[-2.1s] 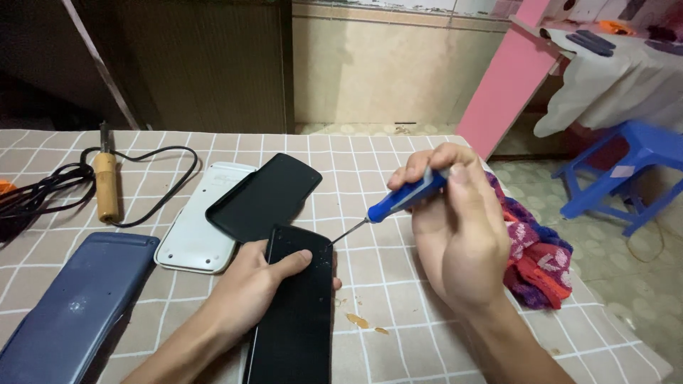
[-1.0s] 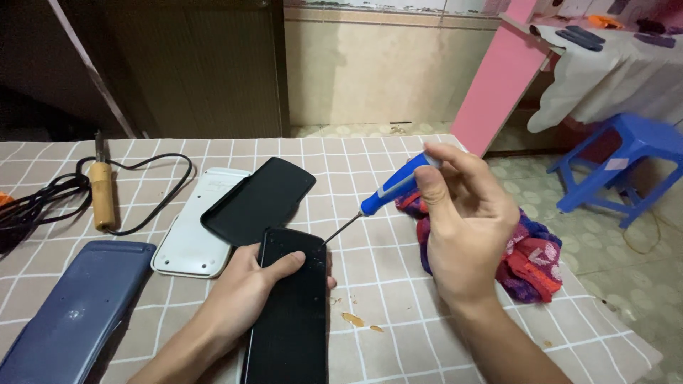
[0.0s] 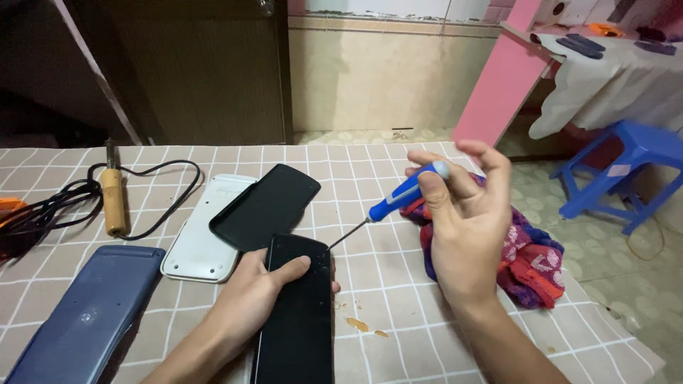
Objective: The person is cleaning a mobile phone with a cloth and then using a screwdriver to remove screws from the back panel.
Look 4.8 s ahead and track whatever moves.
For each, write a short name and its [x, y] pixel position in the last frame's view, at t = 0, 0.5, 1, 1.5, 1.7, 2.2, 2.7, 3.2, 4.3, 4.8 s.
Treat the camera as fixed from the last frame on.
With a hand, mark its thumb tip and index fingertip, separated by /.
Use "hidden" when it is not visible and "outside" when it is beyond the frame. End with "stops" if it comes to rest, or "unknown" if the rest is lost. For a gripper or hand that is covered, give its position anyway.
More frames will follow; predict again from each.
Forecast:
blue and grey screwdriver: [388, 205] [388, 208] [390, 203] [387, 203] [388, 202] [391, 210] [391, 204] [387, 200] [386, 199] [440, 206]
right hand: [426, 173]/[448, 161] [431, 169]/[436, 151] [433, 170]/[435, 147] [430, 171]/[441, 140] [435, 171]/[427, 154] [422, 174]/[436, 158] [428, 172]/[443, 149] [422, 177]/[433, 141] [410, 182]/[437, 140] [403, 187]/[407, 193]

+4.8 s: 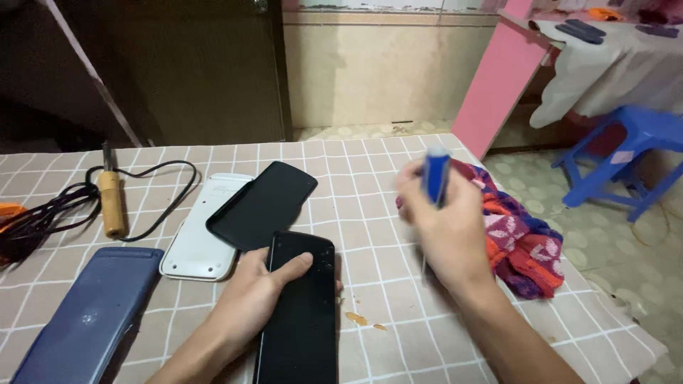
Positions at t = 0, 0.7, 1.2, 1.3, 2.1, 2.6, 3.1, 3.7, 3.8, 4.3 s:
blue and grey screwdriver: [433, 197] [367, 252] [361, 251] [362, 251] [363, 257] [362, 251] [359, 254] [360, 250] [361, 250] [368, 252]
left hand: [312, 254]/[325, 263] [313, 260]/[320, 263] [314, 262]/[317, 271] [315, 262]/[321, 269] [311, 260]/[313, 266] [312, 263]/[317, 262] [312, 262]/[309, 271] stops
right hand: [395, 180]/[400, 185] [339, 254]/[345, 261] [344, 261]/[345, 250] [347, 261]/[347, 248] [344, 265]/[335, 255] [340, 256]/[340, 253] [359, 265]/[342, 249] [361, 259]/[343, 244] [360, 260]/[344, 244] [346, 259]/[339, 248]

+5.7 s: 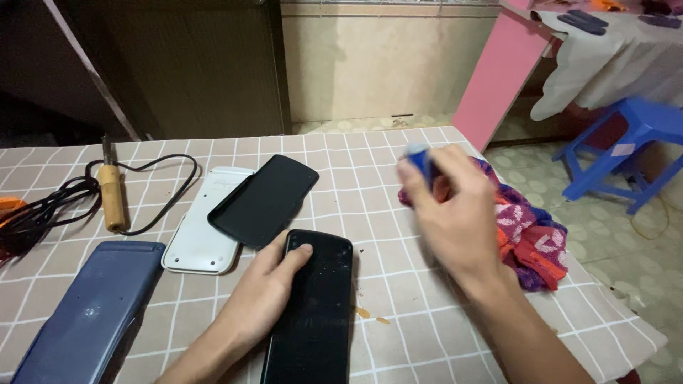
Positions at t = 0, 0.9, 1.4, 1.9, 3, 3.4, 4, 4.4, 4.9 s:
blue and grey screwdriver: [423, 176] [410, 212] [401, 218] [395, 227] [382, 212] stops
black phone-like device: [312, 311] [338, 322] stops
left hand: [308, 247]/[318, 234] [343, 282]/[345, 254] [344, 282]/[344, 256] [343, 281]/[345, 257] [343, 277]/[344, 261] [344, 280]/[345, 261] [344, 279]/[343, 259] [345, 280]/[343, 259] [343, 282]/[345, 266]
right hand: [405, 163]/[419, 186] [437, 189]/[439, 182] [420, 202]/[425, 190] [407, 233]/[407, 204] [406, 194]/[395, 159] [427, 174]/[410, 179] [420, 184]/[412, 139] [434, 170]/[422, 160] [431, 178]/[422, 141]

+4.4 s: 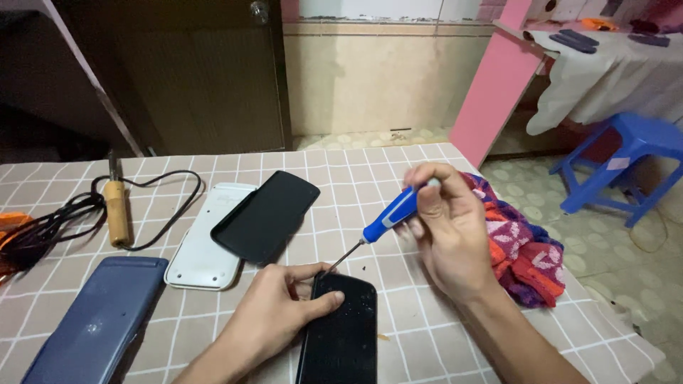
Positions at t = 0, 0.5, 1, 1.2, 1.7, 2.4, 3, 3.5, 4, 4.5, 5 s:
blue and grey screwdriver: [384, 223] [380, 226] [380, 220] [382, 226] [382, 225] [380, 223] [381, 226] [381, 227] [395, 222] [396, 228] [400, 230]
right hand: [425, 189]/[414, 178] [422, 196]/[414, 161] [422, 188]/[416, 152] [423, 190]/[406, 185] [422, 185]/[416, 180] [425, 181]/[416, 174] [432, 180]/[422, 171] [418, 191]/[420, 162] [444, 186]/[422, 190] [441, 191]/[419, 194] [447, 190]/[427, 196]

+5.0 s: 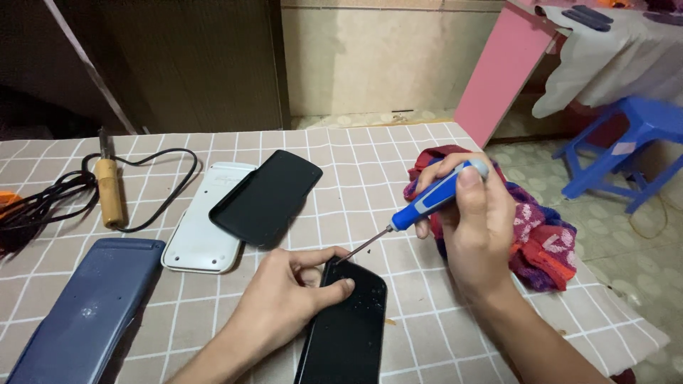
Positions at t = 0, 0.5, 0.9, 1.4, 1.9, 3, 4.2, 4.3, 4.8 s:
blue and grey screwdriver: [414, 212] [415, 212] [418, 213] [407, 208] [407, 207] [403, 204] [417, 207] stops
right hand: [468, 169]/[443, 176] [466, 172]/[443, 178] [473, 175]/[446, 181] [447, 182]/[458, 138] [459, 175]/[464, 140] [459, 172]/[443, 137] [480, 170]/[450, 174] [479, 171]/[450, 175] [480, 177]/[452, 179]

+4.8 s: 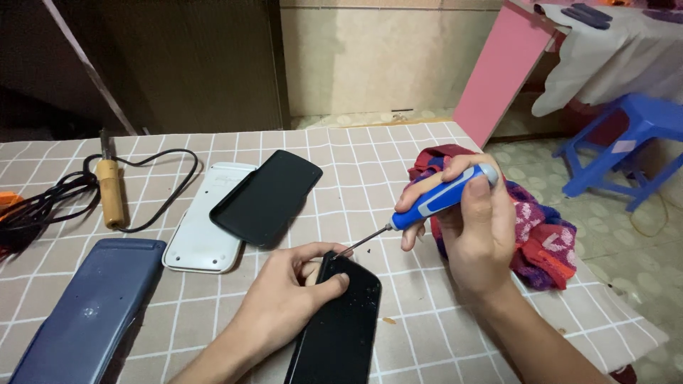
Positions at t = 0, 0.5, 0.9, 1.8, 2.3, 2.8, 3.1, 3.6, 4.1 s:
right hand: [477, 178]/[449, 180] [479, 182]/[452, 183] [471, 186]/[447, 184] [471, 184]/[450, 186] [474, 186]/[451, 186] [460, 202]/[441, 168] [464, 198]/[462, 180] [476, 176]/[454, 157] [479, 163]/[456, 160]

